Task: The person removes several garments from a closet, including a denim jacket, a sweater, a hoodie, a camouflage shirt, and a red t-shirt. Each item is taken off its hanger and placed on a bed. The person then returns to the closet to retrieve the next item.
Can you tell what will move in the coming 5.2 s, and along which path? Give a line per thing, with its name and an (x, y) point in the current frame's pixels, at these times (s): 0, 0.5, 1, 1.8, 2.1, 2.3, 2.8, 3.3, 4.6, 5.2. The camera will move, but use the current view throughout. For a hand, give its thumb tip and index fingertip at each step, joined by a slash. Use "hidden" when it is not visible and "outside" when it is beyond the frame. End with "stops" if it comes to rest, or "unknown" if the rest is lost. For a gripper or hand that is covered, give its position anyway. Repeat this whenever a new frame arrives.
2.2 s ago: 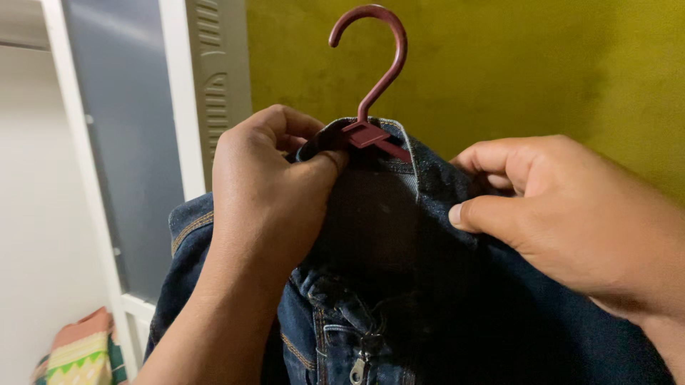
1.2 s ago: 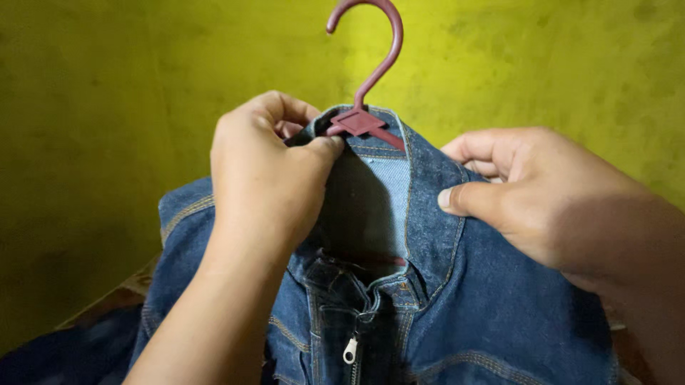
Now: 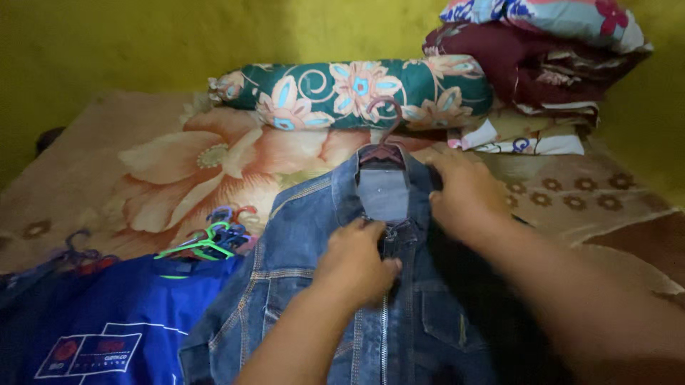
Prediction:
dark zip-up denim jacket on a maroon hanger: (380, 294) (382, 305) (373, 329) (373, 329) (373, 329) (373, 329) hidden hidden hidden hidden
left hand: (398, 266)/(378, 224) (389, 293)/(366, 231) (394, 257)/(372, 218) unknown
right hand: (433, 195)/(429, 160) (423, 272)/(417, 209) (387, 257)/(379, 236) unknown

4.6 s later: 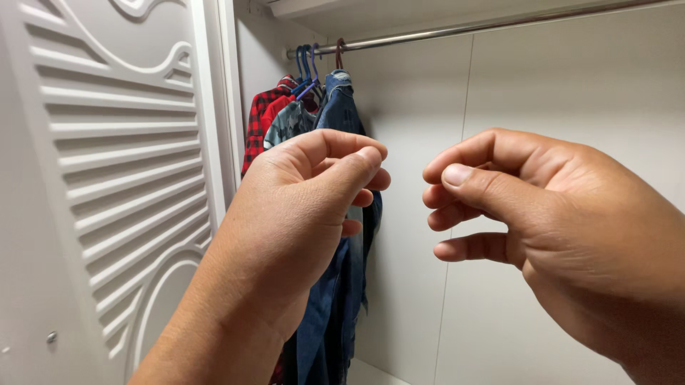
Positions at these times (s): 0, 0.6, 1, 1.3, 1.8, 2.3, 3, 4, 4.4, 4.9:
ripped blue denim jacket on a maroon hanger: (340, 257) (340, 257) (340, 257) (340, 257) (328, 151) (345, 143) (377, 146) (426, 165) (453, 191) (476, 218)
left hand: (375, 148)/(385, 159) (333, 107)/(333, 105) (330, 94)/(326, 93) (323, 95)/(321, 92) (325, 105)/(325, 111) (329, 98)/(331, 108) (327, 106)/(325, 111) (395, 84)/(402, 98) (424, 102)/(422, 108) (465, 128)/(465, 128)
right hand: (456, 167)/(437, 179) (384, 123)/(373, 132) (352, 108)/(346, 112) (336, 96)/(342, 108) (320, 91)/(320, 104) (333, 92)/(331, 93) (355, 94)/(352, 94) (409, 101)/(395, 97) (442, 122)/(423, 115) (482, 153)/(474, 143)

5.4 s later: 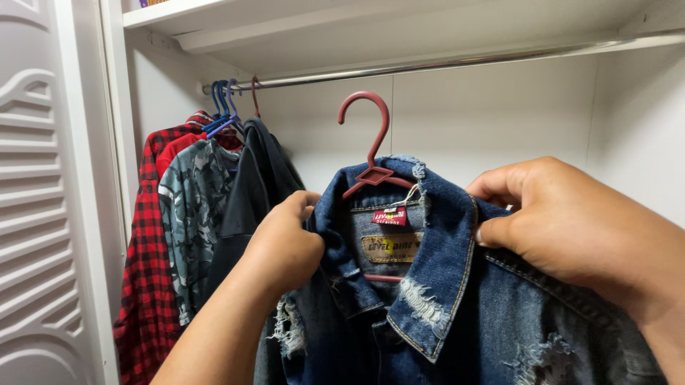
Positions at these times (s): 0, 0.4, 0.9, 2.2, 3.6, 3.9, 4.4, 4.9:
ripped blue denim jacket on a maroon hanger: (428, 305) (455, 346) outside hidden hidden hidden hidden hidden
left hand: (310, 243)/(321, 200) (344, 249)/(345, 220) (420, 362)/(427, 303) unknown
right hand: (477, 239)/(458, 222) (570, 263)/(537, 236) outside unknown

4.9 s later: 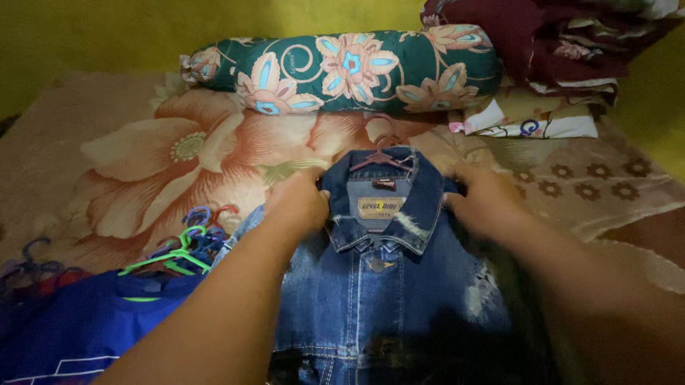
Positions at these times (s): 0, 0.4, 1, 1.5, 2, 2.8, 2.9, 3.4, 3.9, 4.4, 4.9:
ripped blue denim jacket on a maroon hanger: (380, 289) (390, 308) (390, 308) (390, 308) (390, 308) hidden hidden hidden hidden hidden hidden
left hand: (328, 195)/(323, 174) (331, 173)/(321, 143) unknown
right hand: (442, 200)/(444, 180) (454, 186)/(461, 168) (541, 306)/(491, 244) unknown

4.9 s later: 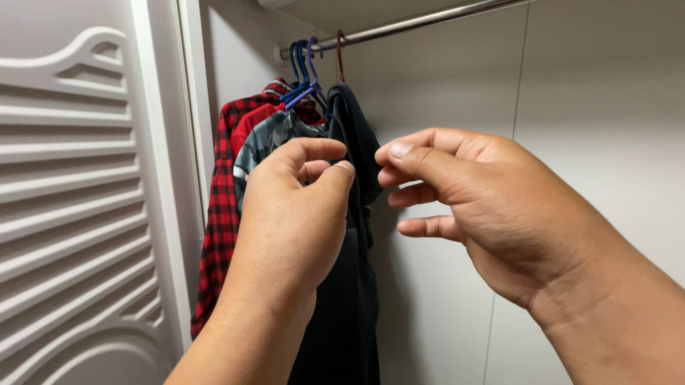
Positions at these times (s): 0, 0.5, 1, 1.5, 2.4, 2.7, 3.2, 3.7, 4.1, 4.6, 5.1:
black zip hoodie on a maroon hanger: (348, 267) (348, 267) (332, 169) (371, 172) outside outside hidden hidden hidden hidden hidden
left hand: (350, 164)/(348, 152) (338, 131)/(337, 134) (351, 141)/(358, 137) (392, 134)/(400, 136) (339, 252)/(338, 180) (359, 257)/(369, 227) (455, 231)/(422, 228) (593, 360)/(528, 337) unknown
right hand: (403, 148)/(383, 170) (350, 120)/(347, 130) (341, 121)/(341, 129) (385, 110)/(389, 116) outside/(633, 288) outside outside unknown

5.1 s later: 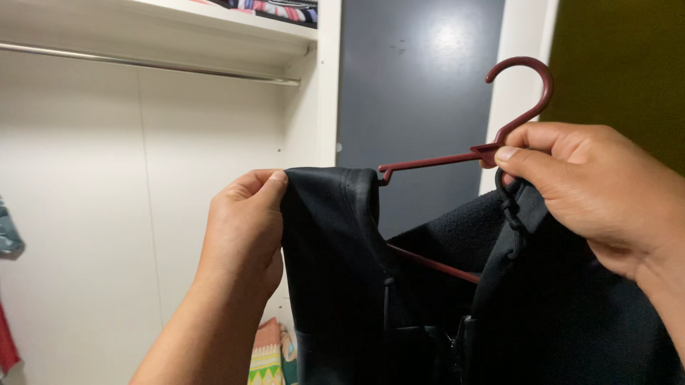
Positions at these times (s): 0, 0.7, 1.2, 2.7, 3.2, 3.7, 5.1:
black zip hoodie on a maroon hanger: (460, 305) outside outside outside outside outside outside
left hand: (280, 173)/(297, 177) (473, 157)/(481, 167) outside outside outside outside outside
right hand: (498, 156)/(492, 176) outside outside outside outside unknown

